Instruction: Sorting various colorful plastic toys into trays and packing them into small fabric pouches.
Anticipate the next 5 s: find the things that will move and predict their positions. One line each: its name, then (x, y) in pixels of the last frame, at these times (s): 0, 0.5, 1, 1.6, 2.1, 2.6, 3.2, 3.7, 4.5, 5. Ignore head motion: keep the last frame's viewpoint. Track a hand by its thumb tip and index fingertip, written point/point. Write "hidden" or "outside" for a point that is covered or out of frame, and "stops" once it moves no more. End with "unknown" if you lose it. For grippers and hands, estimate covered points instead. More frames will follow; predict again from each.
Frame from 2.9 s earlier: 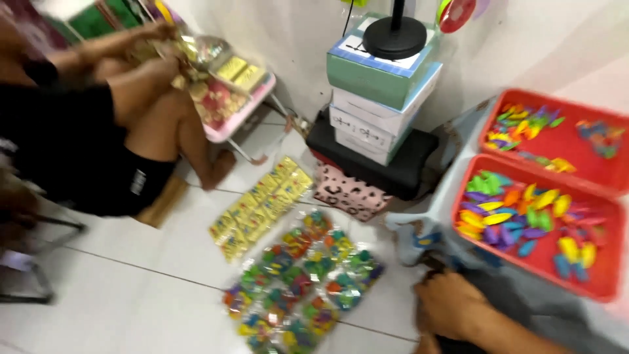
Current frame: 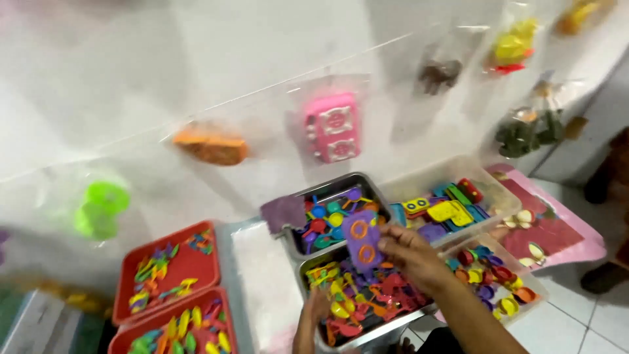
purple toy stove with orange burners: (363, 241) (274, 285) (303, 291) (328, 277) (356, 292) (349, 293) (314, 277) (312, 281) (352, 293) (310, 282)
purple and grey cloth: (284, 212) (328, 236) (354, 229) (333, 289) (354, 270) (349, 270) (320, 306) (324, 296) (347, 270) (316, 310)
left hand: (357, 321)/(311, 268) (268, 273)/(281, 257) (273, 272)/(304, 248) (305, 273)/(335, 247) (342, 280)/(356, 257) (336, 278)/(352, 259) (293, 274)/(313, 247) (284, 279)/(308, 246) (335, 281)/(356, 257) (282, 273)/(300, 245)
right hand: (373, 253)/(361, 245) (345, 254)/(346, 225) (367, 220)/(371, 221) (358, 310)/(345, 292) (364, 296)/(360, 279) (366, 293)/(356, 274) (346, 325)/(332, 308) (351, 312)/(339, 294) (367, 287)/(362, 266) (352, 327)/(332, 305)

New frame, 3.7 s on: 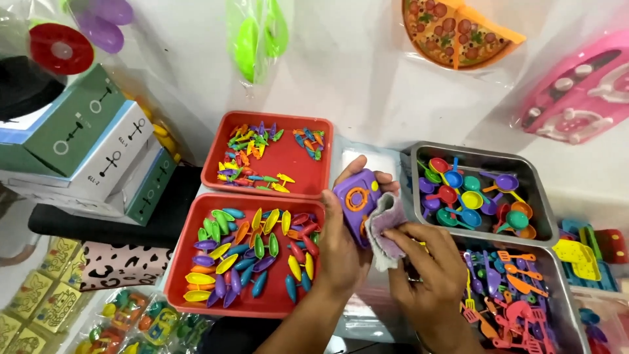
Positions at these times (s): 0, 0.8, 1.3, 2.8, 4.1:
purple toy stove with orange burners: (359, 206) (410, 236) (348, 206) (368, 200) hidden
purple and grey cloth: (386, 230) (430, 206) (366, 244) (379, 238) (395, 225)
left hand: (324, 191)/(363, 159) (398, 215)/(422, 193) (316, 184)/(345, 157) (337, 198)/(385, 171) (362, 214)/(398, 194)
right hand: (394, 258)/(388, 232) (426, 235)/(430, 206) (387, 274)/(372, 242) (386, 264)/(379, 230) (398, 254)/(395, 218)

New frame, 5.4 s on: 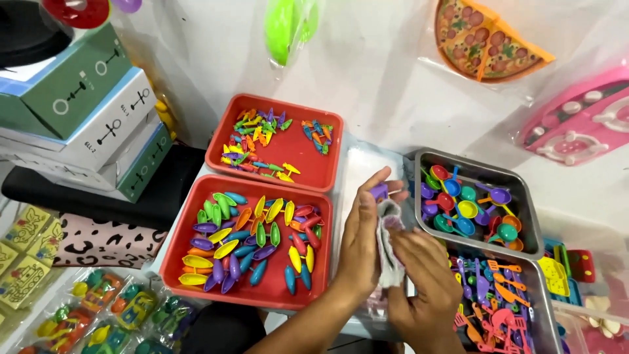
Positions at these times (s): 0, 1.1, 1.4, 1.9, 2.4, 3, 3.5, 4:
purple toy stove with orange burners: (379, 194) (365, 196) (386, 198) (381, 201) (356, 195) (397, 232) (379, 224) (359, 201)
purple and grey cloth: (390, 243) (391, 240) (402, 237) (398, 229) (371, 233) (425, 222) (398, 224) (367, 245)
left hand: (364, 199)/(390, 169) (347, 201)/(374, 163) (376, 208)/(401, 172) (365, 193)/(395, 164) (309, 187)/(359, 164) (433, 249)/(417, 244) (365, 188)/(393, 175) (320, 176)/(369, 168)
right hand: (395, 278)/(390, 239) (397, 279)/(394, 234) (405, 272)/(405, 226) (400, 260)/(402, 219) (374, 282)/(357, 243) (421, 250)/(416, 217) (397, 258)/(397, 216) (371, 289)/(356, 246)

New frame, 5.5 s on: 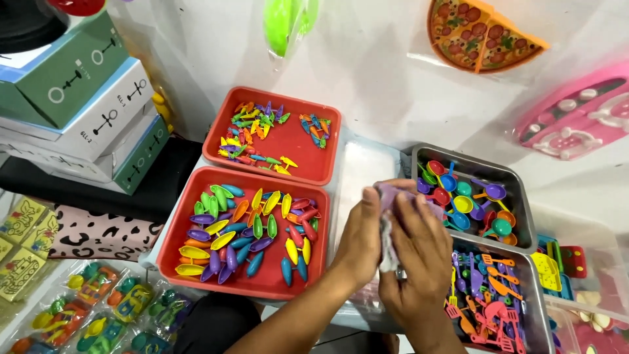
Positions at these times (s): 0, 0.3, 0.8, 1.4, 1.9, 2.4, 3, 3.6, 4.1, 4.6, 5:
purple toy stove with orange burners: hidden hidden (382, 188) (399, 201) (378, 190) (389, 222) (351, 198) (374, 210) (394, 221) (372, 207) (387, 186)
purple and grey cloth: (392, 221) (404, 218) (390, 231) (413, 224) (386, 227) (412, 211) (371, 251) (408, 220) (427, 214) (390, 229) (401, 233)
left hand: (364, 194)/(414, 188) (389, 202)/(416, 192) (364, 186)/(401, 172) (389, 197)/(417, 185) (354, 181)/(396, 171) (384, 190)/(413, 184) (313, 172)/(355, 156) (421, 226)/(414, 208) (419, 229)/(420, 211) (363, 179)/(391, 164) (397, 199)/(368, 159)
right hand: (388, 252)/(388, 214) (402, 243)/(399, 209) (389, 257)/(386, 218) (408, 240)/(409, 212) (381, 263)/(376, 233) (406, 236)/(410, 206) (374, 278)/(361, 252) (399, 248)/(404, 227) (415, 234)/(419, 216) (382, 249)/(387, 227) (406, 248)/(409, 229)

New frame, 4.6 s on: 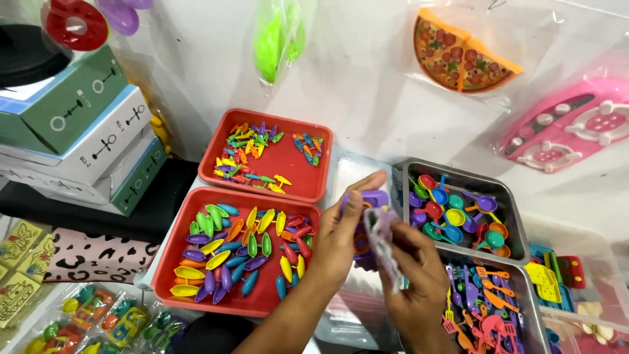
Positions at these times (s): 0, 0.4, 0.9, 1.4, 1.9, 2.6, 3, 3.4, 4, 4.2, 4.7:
purple toy stove with orange burners: (365, 221) (380, 200) (369, 221) (382, 230) (377, 226) (399, 220) (402, 221) (392, 221) (393, 244) (401, 231) (392, 234)
purple and grey cloth: (383, 243) (395, 247) (454, 239) (400, 244) (401, 255) (396, 261) (395, 260) (386, 268) (414, 244) (410, 256) (426, 250)
left hand: (354, 195)/(382, 179) (387, 213)/(360, 175) (346, 189)/(378, 177) (369, 204)/(402, 189) (360, 200)/(387, 187) (377, 209)/(410, 197) (382, 210)/(414, 195) (379, 209)/(407, 197) (390, 217)/(415, 204) (397, 223)/(421, 207) (381, 211)/(407, 196)
right hand: (377, 262)/(381, 240) (400, 261)/(402, 242) (458, 240)/(471, 221) (403, 266)/(398, 227) (398, 260)/(396, 234) (394, 267)/(390, 238) (393, 265)/(387, 240) (390, 271)/(385, 244) (411, 258)/(416, 228) (413, 266)/(404, 232) (423, 255)/(421, 230)

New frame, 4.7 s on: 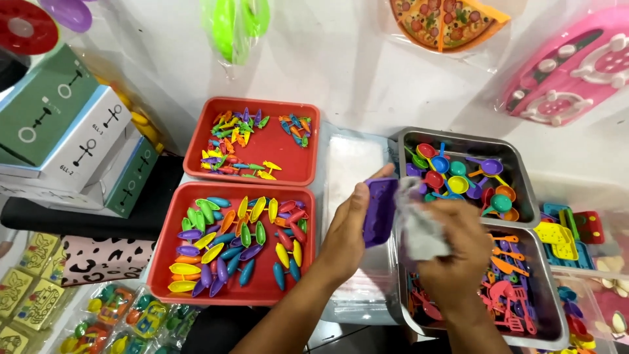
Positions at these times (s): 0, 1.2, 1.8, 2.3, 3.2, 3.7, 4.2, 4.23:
purple toy stove with orange burners: (379, 211) (382, 208) (366, 203) (365, 199) (367, 201) (380, 198) (361, 200) (364, 201)
purple and grey cloth: (419, 224) (400, 216) (387, 241) (377, 248) (390, 254) (388, 250) (416, 221) (409, 224)
left hand: (362, 189)/(393, 169) (375, 192)/(396, 183) (345, 178)/(387, 171) (339, 177)/(376, 162) (345, 186)/(379, 160) (360, 190)/(392, 171) (342, 174)/(369, 163) (347, 175)/(374, 165)
right hand: (416, 229)/(411, 204) (407, 231)/(398, 195) (385, 248)/(378, 220) (388, 262)/(370, 226) (380, 261)/(369, 245) (392, 237)/(385, 215) (418, 212)/(431, 205) (411, 215)/(426, 209)

